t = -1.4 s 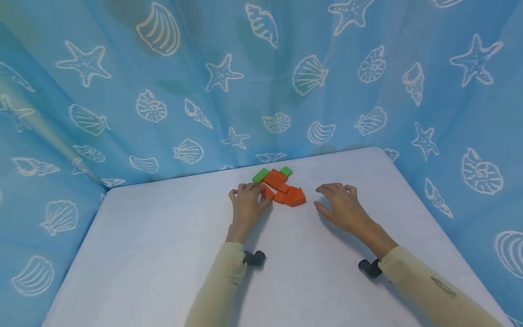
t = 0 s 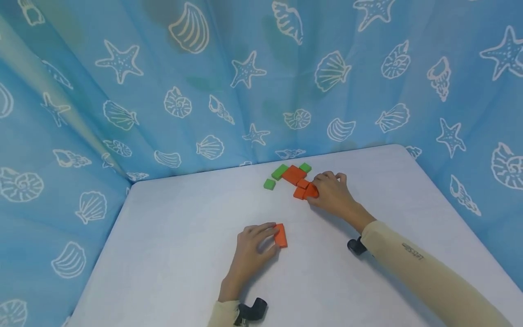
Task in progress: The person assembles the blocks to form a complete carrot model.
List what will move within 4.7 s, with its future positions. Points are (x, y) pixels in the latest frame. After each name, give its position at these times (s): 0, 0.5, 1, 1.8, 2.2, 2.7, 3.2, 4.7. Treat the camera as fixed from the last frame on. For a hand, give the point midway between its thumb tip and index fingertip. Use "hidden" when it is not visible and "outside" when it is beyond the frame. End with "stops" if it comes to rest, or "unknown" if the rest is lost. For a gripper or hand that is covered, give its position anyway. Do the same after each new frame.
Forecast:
orange rectangular block: (311, 192) (309, 198) (303, 219) (290, 233) stops
orange rectangular block: (291, 177) (291, 177) (291, 177) (291, 177) (291, 177) (289, 178) (286, 182) (301, 221)
right hand: (312, 190) (311, 197) (304, 218) (292, 232) (294, 218) (297, 179) (290, 181) (305, 223)

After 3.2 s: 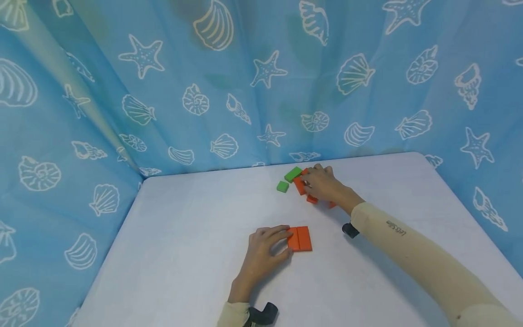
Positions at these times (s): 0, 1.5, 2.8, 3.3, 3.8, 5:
orange rectangular block: (300, 185) (317, 228) (318, 241) stops
right hand: (304, 184) (320, 228) (319, 242) (319, 239) (317, 198) (319, 240)

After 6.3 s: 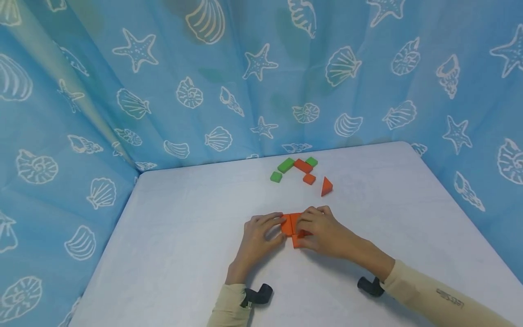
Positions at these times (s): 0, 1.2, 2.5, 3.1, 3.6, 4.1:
orange square block: (309, 179) (309, 179) (308, 215) (310, 236) stops
right hand: (300, 234) (310, 177) (310, 213) (314, 234) (313, 237) (311, 239)

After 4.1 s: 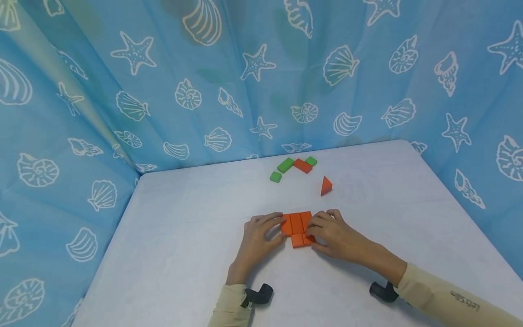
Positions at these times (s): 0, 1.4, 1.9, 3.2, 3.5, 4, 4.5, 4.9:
orange rectangular block: (303, 165) (300, 170) (303, 171) (311, 228) (308, 238) (308, 249) stops
right hand: (311, 238) (306, 172) (307, 173) (314, 227) (312, 238) (309, 246) stops

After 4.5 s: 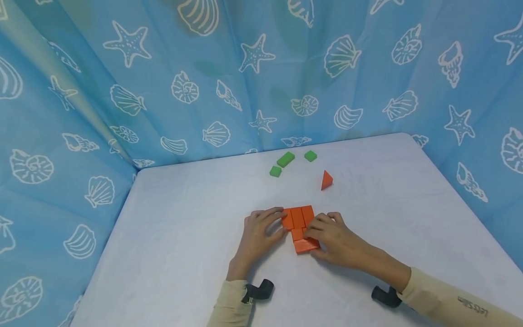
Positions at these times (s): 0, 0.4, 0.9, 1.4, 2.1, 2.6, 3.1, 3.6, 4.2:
orange triangular block: (327, 180) (327, 180) (327, 180) (326, 181) (327, 189) (327, 197) (324, 211) (315, 237) (309, 251)
right hand: (309, 242) (309, 244) (318, 205) (329, 180) (333, 189) (332, 198) (329, 210) (321, 236) (315, 250)

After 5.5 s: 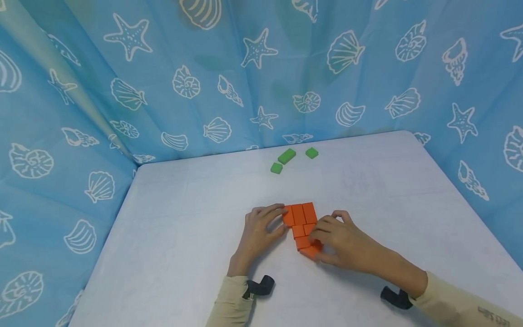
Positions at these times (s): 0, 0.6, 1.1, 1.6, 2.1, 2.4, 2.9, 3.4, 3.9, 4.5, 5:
green rectangular block: (287, 156) (287, 156) (286, 159) (293, 164) (294, 183) (295, 190) (296, 199) stops
green square block: (276, 168) (276, 168) (276, 168) (276, 168) (276, 168) (276, 168) (276, 168) (276, 168) (276, 169) (274, 173) (276, 182)
right hand: (315, 245) (309, 177) (292, 156) (296, 162) (297, 183) (296, 190) (297, 196) (296, 182) (280, 167) (279, 172) (279, 180)

